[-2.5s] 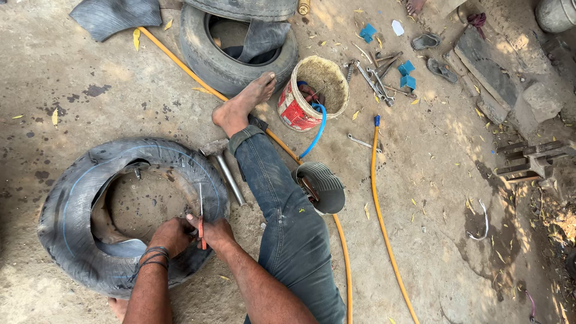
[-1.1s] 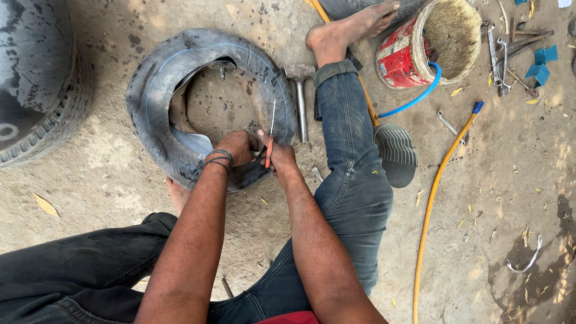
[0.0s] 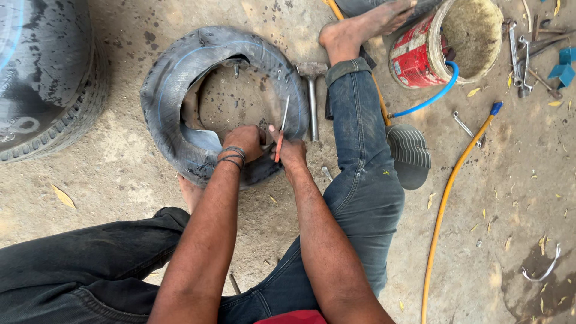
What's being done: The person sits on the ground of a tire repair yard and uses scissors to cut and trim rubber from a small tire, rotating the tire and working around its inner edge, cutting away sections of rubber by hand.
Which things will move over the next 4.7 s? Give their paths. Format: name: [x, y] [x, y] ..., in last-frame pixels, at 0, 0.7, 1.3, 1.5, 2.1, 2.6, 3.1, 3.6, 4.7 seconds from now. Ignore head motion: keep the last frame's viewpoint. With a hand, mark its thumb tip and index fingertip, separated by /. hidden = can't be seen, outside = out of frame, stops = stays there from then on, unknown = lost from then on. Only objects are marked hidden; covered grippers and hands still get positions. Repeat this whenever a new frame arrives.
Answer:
left hand: [257, 150]/[264, 143] [260, 137]/[264, 130] [263, 143]/[265, 138] [263, 145]/[264, 139] [264, 147]/[267, 142] [265, 152]/[267, 145] [264, 156]/[267, 149] [267, 157]/[268, 149] [262, 152]/[265, 146]
right hand: [270, 126]/[274, 140] [265, 129]/[265, 152] [268, 129]/[269, 152] [269, 129]/[269, 151] [271, 129]/[274, 150] [271, 129]/[275, 151] [269, 131]/[275, 151] [272, 130]/[278, 147] [271, 125]/[276, 141]

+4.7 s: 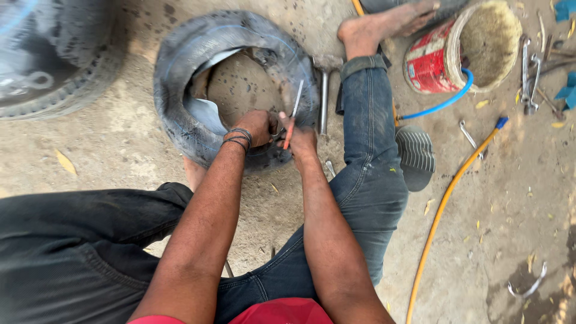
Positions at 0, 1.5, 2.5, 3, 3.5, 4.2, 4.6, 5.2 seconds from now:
orange-handled scissors: [292, 118] [290, 118] [295, 127] [298, 125] [296, 126] [296, 125] [296, 129] [290, 120]
left hand: [269, 140]/[273, 134] [280, 136]/[278, 123] [275, 138]/[280, 135] [277, 141]/[281, 139] [277, 143]/[280, 142] [275, 145]/[278, 144] [274, 151]/[277, 148] [268, 125]/[271, 119]
right hand: [282, 114]/[284, 131] [286, 112]/[286, 138] [289, 122]/[287, 147] [290, 121]/[289, 146] [289, 121]/[288, 145] [289, 121]/[290, 146] [289, 121]/[290, 148] [288, 117]/[283, 140]

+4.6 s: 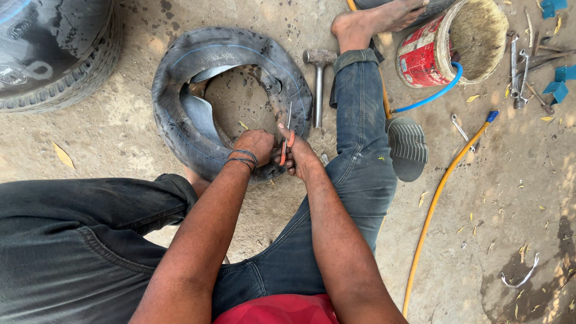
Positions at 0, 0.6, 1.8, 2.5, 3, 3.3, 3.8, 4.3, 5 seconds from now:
orange-handled scissors: [288, 131] [282, 122] [289, 124] [287, 126] [288, 125] [288, 127] [281, 119] [283, 124] [284, 123]
small gray rubber tire with blue stripe: [232, 103] [228, 85] [232, 91] [233, 95] [233, 95] [233, 96] [227, 75] [233, 85] [233, 87]
left hand: [266, 154]/[269, 151] [259, 128]/[262, 121] [269, 140]/[272, 135] [266, 141]/[271, 139] [266, 143]/[271, 141] [264, 144]/[272, 142] [256, 122]/[260, 115] [268, 131]/[273, 126] [268, 134]/[274, 127]
right hand: [281, 124]/[282, 150] [279, 120]/[275, 142] [284, 119]/[279, 145] [283, 119]/[280, 145] [282, 120]/[280, 147] [280, 123]/[282, 148] [278, 117]/[274, 141] stops

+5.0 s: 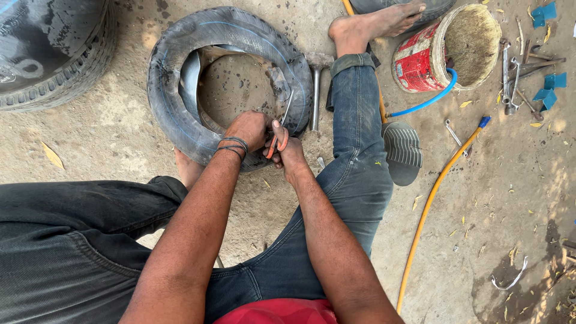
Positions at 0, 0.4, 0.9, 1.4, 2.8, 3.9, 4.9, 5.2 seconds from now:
left hand: [264, 136]/[271, 129] [263, 141]/[268, 135] [271, 131]/[268, 129] [271, 137]/[268, 133] [266, 146]/[268, 142] [269, 143]/[269, 137] [273, 93]/[280, 107] [274, 95]/[281, 107]
right hand: [277, 123]/[271, 146] [279, 123]/[270, 147] [281, 123]/[272, 147] [280, 124]/[272, 144] [282, 124]/[275, 149] [282, 121]/[279, 143] stops

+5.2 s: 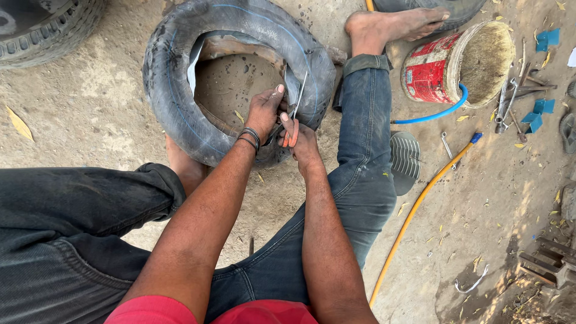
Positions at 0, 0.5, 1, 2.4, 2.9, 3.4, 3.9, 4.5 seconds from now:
orange-handled scissors: [294, 115] [296, 116] [428, 118] [368, 102] [408, 105] [396, 113] [383, 108] [380, 104]
small gray rubber tire with blue stripe: [239, 82] [240, 86] [307, 59] [242, 43] [393, 21] [239, 98] stops
left hand: [281, 86]/[286, 100] [283, 94]/[287, 108] [291, 16]/[314, 18] [249, 102]/[249, 98] [372, 11]/outside [286, 106]/[277, 100] [277, 115]/[270, 114] [291, 139]/[275, 135]
right hand: [283, 117]/[283, 135] [283, 116]/[286, 138] [422, 121]/[394, 111] [363, 93]/[343, 105] [412, 110]/[383, 98] [392, 106]/[370, 107] [383, 103]/[358, 108] [359, 101]/[358, 96]

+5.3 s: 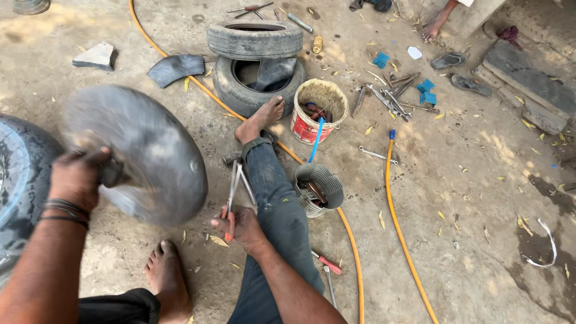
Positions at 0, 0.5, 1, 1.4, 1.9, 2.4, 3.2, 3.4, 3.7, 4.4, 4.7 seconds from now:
orange-handled scissors: [233, 200] [233, 220] [195, 220] [170, 228] [192, 218] [194, 217] [198, 213] [203, 213] [204, 212] [206, 215] [199, 213]
small gray rubber tire with blue stripe: [133, 156] [128, 167] [147, 146] [154, 154] [160, 180] [163, 182] [173, 180] [177, 179] [172, 176] [179, 182] [183, 185]
left hand: [105, 149]/[105, 145] [134, 139]/[125, 132] [178, 153]/[176, 151] [169, 150]/[167, 147] [178, 186]/[178, 189] [178, 191]/[179, 188] [183, 188]/[185, 186] [187, 194]/[185, 199] [193, 191]/[190, 199] [192, 209]/[198, 199] [188, 198]/[190, 198]
right hand: [211, 219]/[218, 216] [221, 234]/[214, 237] [191, 234]/[179, 245] [164, 238]/[155, 247] [188, 227]/[177, 247] [183, 228]/[181, 248] [188, 227]/[187, 238] [190, 226]/[188, 237] [197, 219]/[190, 234] [192, 231]/[191, 241] [188, 227]/[188, 241]

